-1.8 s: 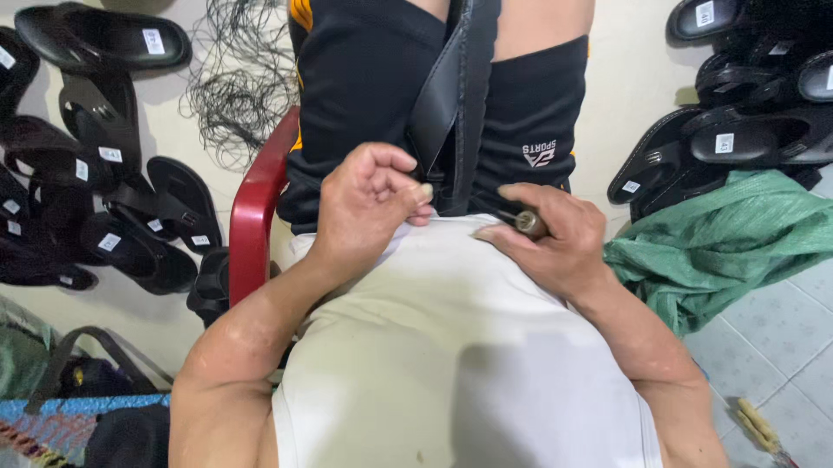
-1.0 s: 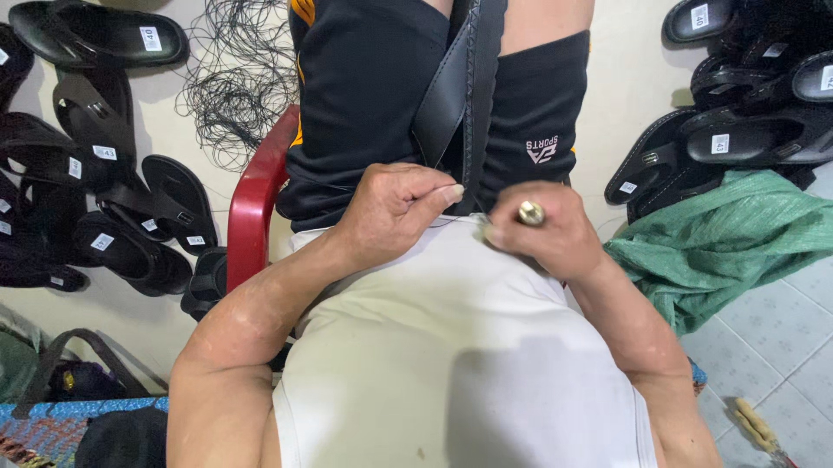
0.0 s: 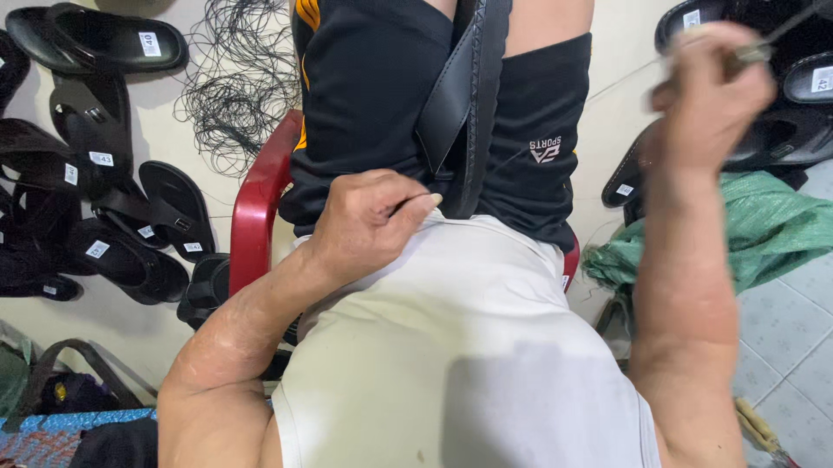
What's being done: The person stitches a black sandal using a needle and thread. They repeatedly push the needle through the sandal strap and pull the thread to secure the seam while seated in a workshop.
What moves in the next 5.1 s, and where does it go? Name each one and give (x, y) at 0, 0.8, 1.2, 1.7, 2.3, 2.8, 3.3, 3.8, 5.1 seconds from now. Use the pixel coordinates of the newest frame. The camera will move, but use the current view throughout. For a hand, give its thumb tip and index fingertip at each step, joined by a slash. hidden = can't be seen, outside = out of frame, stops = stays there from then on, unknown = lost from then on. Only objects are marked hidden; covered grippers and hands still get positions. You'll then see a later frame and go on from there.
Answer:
wooden-handled stitching awl: (758, 51) (582, 162) (579, 152) (575, 194) (508, 188) (521, 183) (491, 175) (498, 177) (541, 215)
black stitching thread: (612, 85) (460, 186) (449, 188) (382, 180) (451, 184) (459, 179) (453, 177) (444, 174) (449, 182)
left hand: (434, 197)/(427, 198) (435, 225)/(434, 223) (426, 188)/(423, 208) (210, 138)/(219, 154) (465, 212)/(459, 152) (475, 209)/(467, 146) (466, 194)/(466, 137) (437, 188)/(448, 196) (428, 175)/(431, 157)
right hand: (691, 41)/(686, 53) (542, 168)/(511, 151) (528, 168)/(537, 195) (570, 202)/(561, 168) (516, 197)/(500, 185) (531, 191)/(505, 180) (485, 176)/(476, 176) (487, 184)/(488, 172) (514, 224)/(527, 193)

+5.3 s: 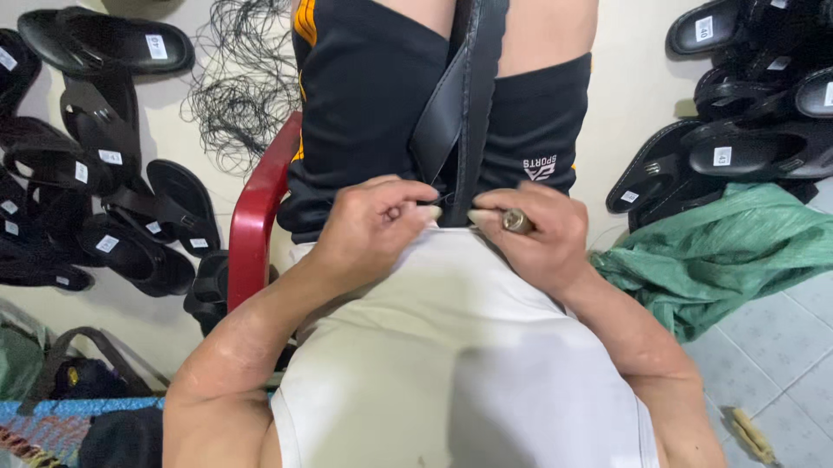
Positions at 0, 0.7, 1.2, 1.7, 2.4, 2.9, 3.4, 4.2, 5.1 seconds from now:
wooden-handled stitching awl: (514, 220) (560, 188) (657, 118) (796, 137) (568, 171) (579, 212) (512, 218) (501, 205) (491, 197)
black stitching thread: (445, 200) (449, 221) (442, 198) (419, 187) (435, 205) (398, 194) (409, 192) (444, 200) (447, 199)
left hand: (435, 208)/(439, 193) (421, 211)/(420, 214) (426, 208)/(414, 226) (287, 162)/(237, 136) (413, 195)/(408, 219) (301, 182)/(308, 188) (372, 198)/(344, 148) (457, 224)/(445, 178) (453, 219)/(452, 166)
right hand: (474, 215)/(481, 206) (514, 220)/(494, 221) (586, 107)/(592, 118) (743, 116)/(741, 126) (519, 180)/(524, 204) (554, 232)/(552, 192) (515, 231)/(516, 216) (505, 210)/(496, 204) (485, 193)/(475, 189)

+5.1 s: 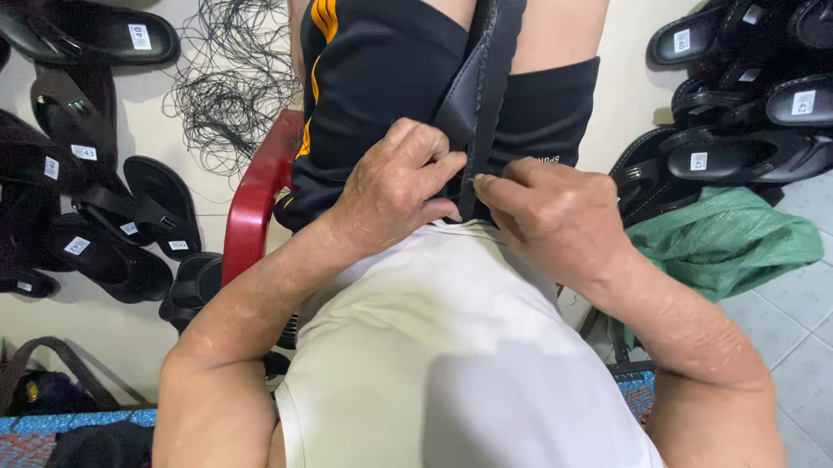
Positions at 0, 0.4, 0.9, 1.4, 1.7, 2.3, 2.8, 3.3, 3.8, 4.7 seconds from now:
wooden-handled stitching awl: (500, 190) (504, 188) (506, 185) (502, 182) (503, 187) (536, 212) (548, 192) (543, 200) (569, 234) (784, 60)
black stitching thread: (457, 191) (459, 191) (464, 179) (455, 181) (459, 176) (453, 182) (491, 190) (462, 181) (492, 195) (628, 91)
left hand: (457, 214)/(460, 159) (458, 222)/(445, 221) (455, 184)/(459, 174) (452, 188)/(449, 165) (453, 195)/(454, 171) (429, 183)/(426, 169) (475, 167)/(467, 193) (439, 169)/(430, 196) (453, 172)/(436, 202) (435, 182)/(444, 207)
right hand: (493, 187)/(483, 182) (506, 197)/(500, 186) (499, 188)/(495, 181) (497, 188)/(497, 180) (504, 198)/(502, 183) (500, 207)/(514, 188) (508, 207)/(514, 214) (498, 194)/(505, 186) (515, 246)/(522, 251) (719, 58)/(727, 51)

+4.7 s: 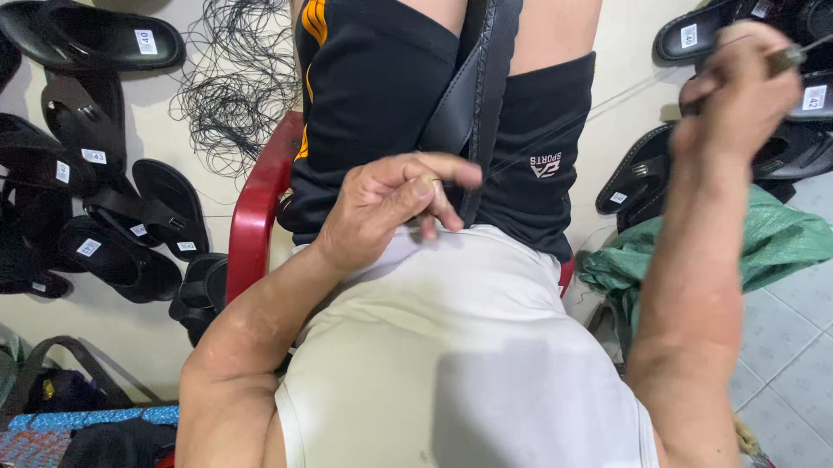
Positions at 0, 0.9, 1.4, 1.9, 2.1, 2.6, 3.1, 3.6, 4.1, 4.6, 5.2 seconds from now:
wooden-handled stitching awl: (786, 57) (576, 161) (579, 162) (565, 168) (561, 197) (519, 198) (517, 188) (531, 185) (504, 177) (509, 182) (519, 184)
black sandal with partly stitched sole: (475, 107) (475, 107) (475, 107) (475, 107) (475, 107) (475, 107) (483, 107) (487, 104) (482, 102) (494, 93) (494, 93)
black stitching thread: (625, 91) (482, 195) (457, 198) (445, 195) (477, 197) (403, 181) (459, 185) (459, 185) (465, 186) (471, 186) (498, 179)
left hand: (429, 184)/(439, 209) (433, 228)/(435, 242) (432, 218)/(428, 214) (425, 187)/(420, 214) (449, 190)/(461, 197) (129, 129)/(104, 134) (470, 213)/(463, 159) (477, 209)/(471, 153) (475, 207)/(465, 148) (470, 186)/(469, 184) (484, 186)/(487, 190)
right hand: (720, 56)/(728, 49) (539, 166)/(509, 166) (540, 169)/(519, 192) (516, 186)/(520, 211) (495, 211)/(517, 239) (523, 207)/(519, 187) (529, 191)/(508, 188) (550, 190)/(513, 182) (503, 171)/(483, 173) (508, 185)/(504, 183) (513, 188)/(513, 183)

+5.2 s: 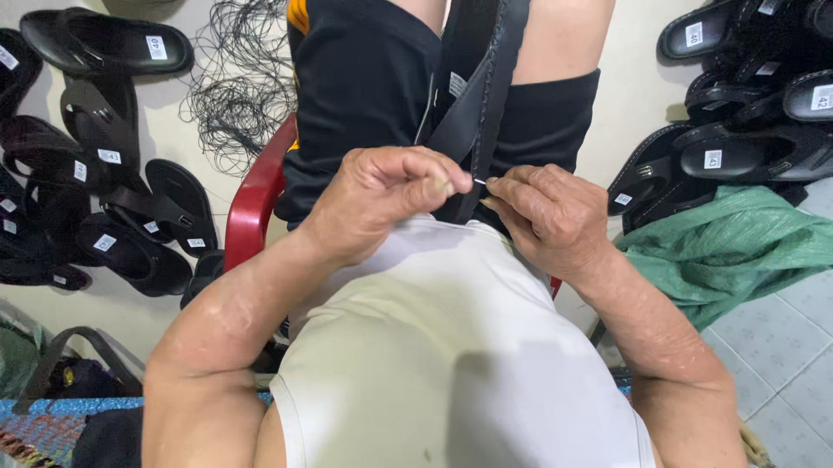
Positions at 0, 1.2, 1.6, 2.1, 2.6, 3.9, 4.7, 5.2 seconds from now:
wooden-handled stitching awl: (496, 186) (553, 227) (523, 199) (578, 195) (574, 143) (574, 150) (572, 201) (495, 177)
black sandal with partly stitched sole: (478, 104) (478, 104) (478, 104) (478, 104) (478, 104) (478, 104) (478, 104) (478, 84)
black stitching thread: (465, 182) (494, 198) (460, 188) (481, 196) (470, 178) (445, 188) (374, 177) (438, 191)
left hand: (452, 189)/(456, 192) (447, 175)/(447, 149) (438, 190)/(447, 182) (447, 189)/(449, 187) (430, 187)/(446, 195) (413, 177)/(412, 202) (187, 172)/(172, 184) (446, 152)/(454, 145)
right hand: (491, 189)/(490, 185) (533, 226)/(535, 213) (480, 195)/(486, 198) (523, 213)/(515, 211) (527, 127)/(535, 141) (528, 160)/(522, 184) (530, 195)/(545, 176) (467, 167)/(485, 157)

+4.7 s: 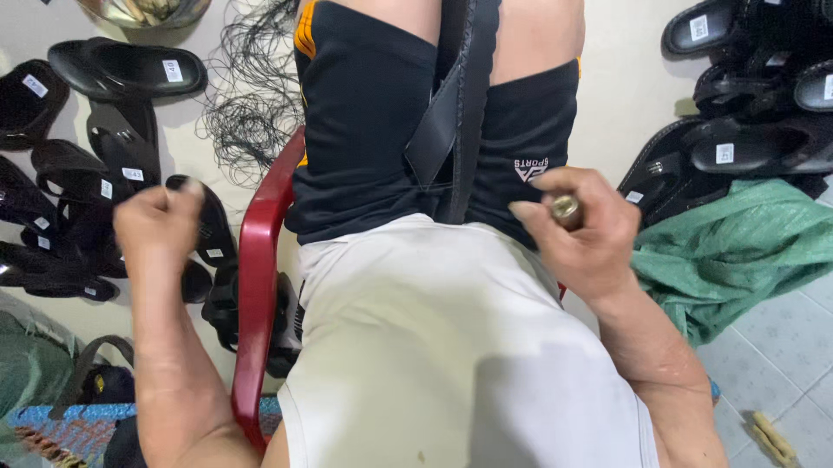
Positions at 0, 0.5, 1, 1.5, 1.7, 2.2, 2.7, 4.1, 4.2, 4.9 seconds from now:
wooden-handled stitching awl: (565, 208) (490, 187) (481, 214) (501, 213) (501, 210) (497, 203) (498, 194) (481, 189) stops
black sandal with partly stitched sole: (459, 104) (467, 100) (466, 102) (453, 128) (453, 127) (453, 123) (455, 121) stops
black stitching thread: (377, 190) (432, 203) (432, 203) (432, 203) (432, 203) (432, 203) (432, 203) (434, 182) stops
left hand: (202, 194)/(189, 205) (439, 165)/(447, 159) (435, 177)/(446, 161) (430, 178)/(435, 162) (438, 176)/(440, 168) (446, 165)/(443, 171) (448, 159)/(432, 170) (422, 178)/(436, 172) (424, 176)/(435, 169) (433, 197)/(427, 170)
right hand: (523, 203)/(537, 185) (463, 178)/(479, 168) (460, 199)/(474, 177) (504, 219)/(495, 198) (505, 222)/(497, 206) (508, 208)/(491, 200) (500, 192)/(480, 195) (478, 194)/(473, 190) stops

